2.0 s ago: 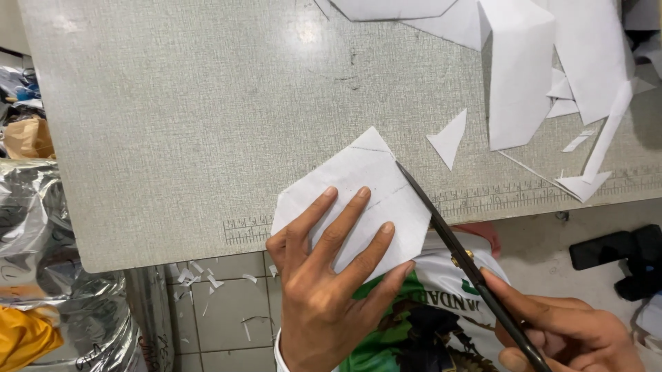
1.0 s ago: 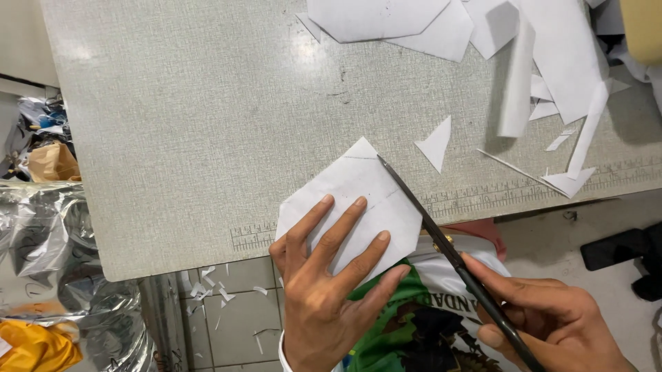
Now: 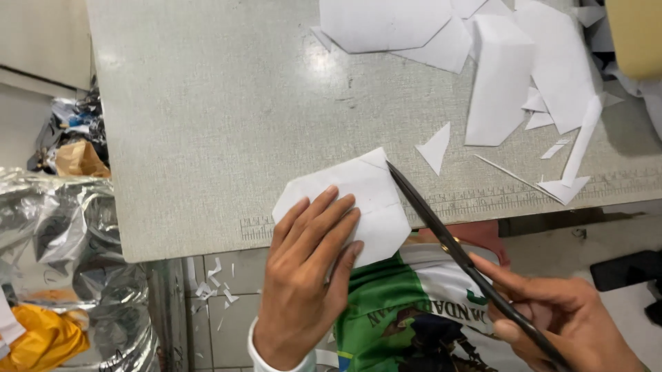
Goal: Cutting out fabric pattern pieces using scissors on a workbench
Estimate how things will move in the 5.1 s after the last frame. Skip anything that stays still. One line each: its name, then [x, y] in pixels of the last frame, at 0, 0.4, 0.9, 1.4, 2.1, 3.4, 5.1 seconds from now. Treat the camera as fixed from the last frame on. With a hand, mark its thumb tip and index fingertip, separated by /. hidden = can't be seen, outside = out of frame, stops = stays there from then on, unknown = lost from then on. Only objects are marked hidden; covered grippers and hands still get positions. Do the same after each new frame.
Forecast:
black tailor's scissors: [451, 243] [465, 249] [460, 247] [463, 250] [462, 254] [518, 230] [500, 255]
white octagonal fabric piece: [346, 210] [341, 218] [341, 214] [338, 215] [339, 215] [361, 182] [418, 177]
left hand: [358, 239]/[360, 219] [356, 242]/[350, 232] [352, 239]/[348, 229] [352, 241]/[345, 231] [353, 241]/[346, 230] [342, 252]/[375, 219] [458, 277]/[343, 177]
right hand: [489, 319]/[473, 258] [515, 320]/[490, 272] [500, 320]/[484, 254] [507, 332]/[492, 259] [500, 338]/[486, 255] [569, 334]/[535, 247] [518, 270]/[516, 252]

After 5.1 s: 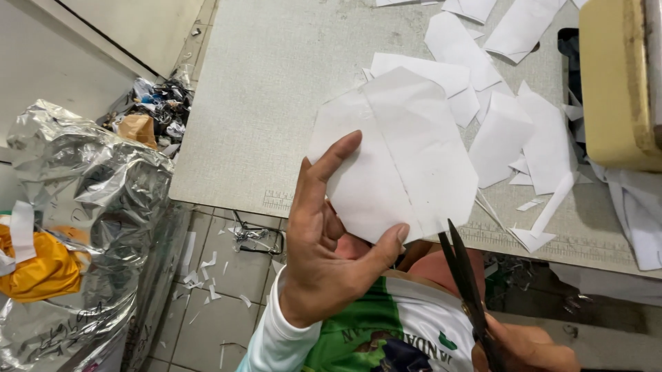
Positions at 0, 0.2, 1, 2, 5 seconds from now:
black tailor's scissors: [474, 308] [477, 319] [465, 310] [463, 311] [459, 309]
white octagonal fabric piece: [393, 155] [403, 158] [401, 162] [399, 166] [433, 203]
left hand: [405, 232]/[348, 144] [415, 238]/[368, 157] [409, 239]/[366, 159] [409, 245]/[360, 166] [435, 282]/[390, 194]
right hand: [487, 327]/[488, 307] [495, 337]/[474, 334] [466, 354]/[469, 302] [476, 341]/[474, 341] [461, 371]/[458, 317]

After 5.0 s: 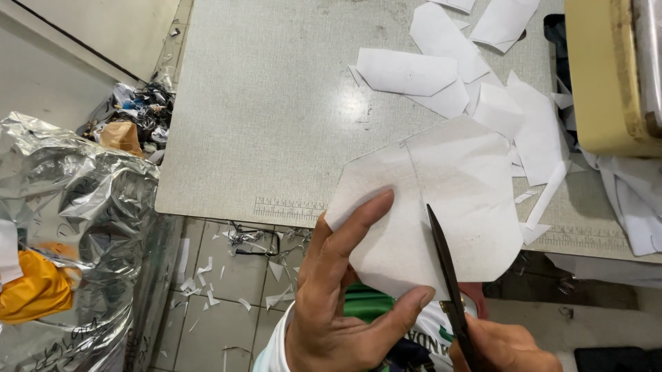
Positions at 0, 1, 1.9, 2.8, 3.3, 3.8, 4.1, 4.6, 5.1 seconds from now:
black tailor's scissors: [455, 305] [452, 299] [446, 300] [445, 303] [446, 299] [434, 286] [419, 254] [406, 198] [533, 147]
white octagonal fabric piece: [422, 207] [425, 225] [418, 229] [399, 256] [398, 263] [386, 259] [371, 229] [343, 171] [348, 175]
left hand: [428, 288]/[376, 201] [424, 305]/[387, 218] [423, 306]/[384, 225] [420, 333]/[385, 239] [431, 338]/[389, 237] [420, 323]/[377, 231] [405, 293]/[360, 195] [370, 210]/[327, 134] [358, 182]/[320, 135]
right hand: [460, 368]/[454, 314] [458, 360]/[452, 313] [454, 363]/[450, 317] [459, 348]/[447, 326] [451, 356]/[444, 317] [436, 336]/[432, 306] [422, 322]/[431, 269] [408, 265]/[417, 207] [528, 220]/[541, 166]

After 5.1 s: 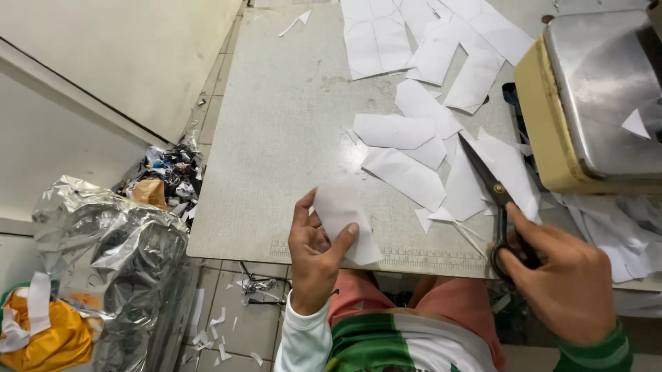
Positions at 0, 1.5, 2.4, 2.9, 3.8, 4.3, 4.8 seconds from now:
white octagonal fabric piece: [344, 220] [388, 264] [343, 301] [319, 296] [308, 295] [338, 264] [352, 260]
white fabric half piece: [405, 177] [406, 254] hidden hidden hidden hidden hidden
white oblong fabric piece with clipped corners: [393, 131] [393, 131] [393, 131] [376, 194] [377, 247] [406, 235] [406, 235]
white angular fabric piece: [430, 154] [430, 154] [429, 188] [429, 208] [410, 237] [393, 219] [384, 269]
left hand: [352, 226]/[321, 189] [373, 265]/[358, 250] [297, 275]/[330, 266] [266, 283]/[289, 249] [238, 326]/[276, 250] [289, 303]/[299, 237] [301, 261]/[325, 236]
right hand: [508, 255]/[509, 207] [436, 292]/[426, 256] [390, 199]/[407, 160] [362, 283]/[382, 205] [383, 277]/[388, 250] [420, 227]/[425, 229] [380, 290]/[396, 257]

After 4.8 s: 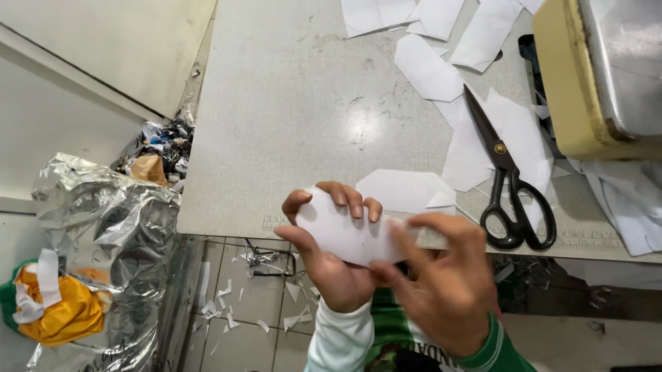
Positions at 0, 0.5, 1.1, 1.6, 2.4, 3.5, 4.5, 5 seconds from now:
white octagonal fabric piece: [341, 227] [327, 243] [338, 235] [352, 225] [363, 231] [368, 239] [383, 221] [387, 237]
white oblong fabric piece with clipped corners: [403, 190] [403, 190] [412, 213] [360, 241] [395, 265] [430, 272] [399, 230] [419, 270]
left hand: [285, 229]/[311, 202] [282, 221]/[282, 211] [306, 205]/[301, 174] [342, 200]/[352, 188] [376, 199]/[377, 175] [394, 219]/[381, 217] [395, 261]/[386, 177] [379, 258]/[397, 201]
right hand: [373, 260]/[391, 224] [398, 237]/[410, 195] [431, 211]/[444, 206] [387, 238]/[402, 212] [417, 247]/[412, 197] [443, 253]/[447, 193] [424, 215]/[438, 212] [426, 250]/[434, 200]

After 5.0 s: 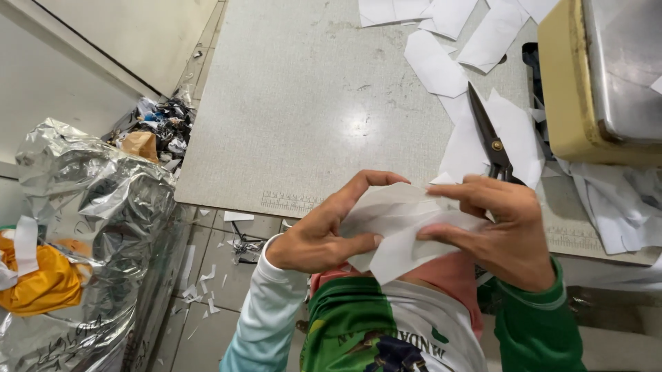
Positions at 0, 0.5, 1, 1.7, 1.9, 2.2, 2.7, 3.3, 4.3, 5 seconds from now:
white octagonal fabric piece: [388, 219] [358, 220] [399, 207] [365, 193] [363, 192] [391, 189] [358, 189] [335, 185] [324, 188] [359, 207]
white oblong fabric piece with clipped corners: [424, 240] [532, 282] hidden hidden hidden hidden hidden hidden hidden hidden
long white creased fabric piece: [463, 151] [463, 151] [463, 151] [463, 151] [463, 151] [463, 151] [463, 151] [463, 151] [434, 153] [414, 207]
left hand: [379, 237]/[401, 184] [367, 214]/[361, 225] [399, 185]/[392, 162] [376, 170]/[340, 135] [359, 152]/[352, 144] [413, 172]/[379, 137] [364, 159]/[345, 119] [318, 154]/[336, 139] [300, 160]/[330, 152] [328, 221]/[361, 178]
right hand: [423, 234]/[435, 187] [541, 239]/[526, 239] [420, 182]/[425, 156] [391, 200]/[393, 185] [389, 212]/[407, 207] [416, 200]/[419, 183] [450, 200]/[477, 217] [478, 197]/[496, 186] [410, 242]/[418, 184] [441, 236]/[444, 224]

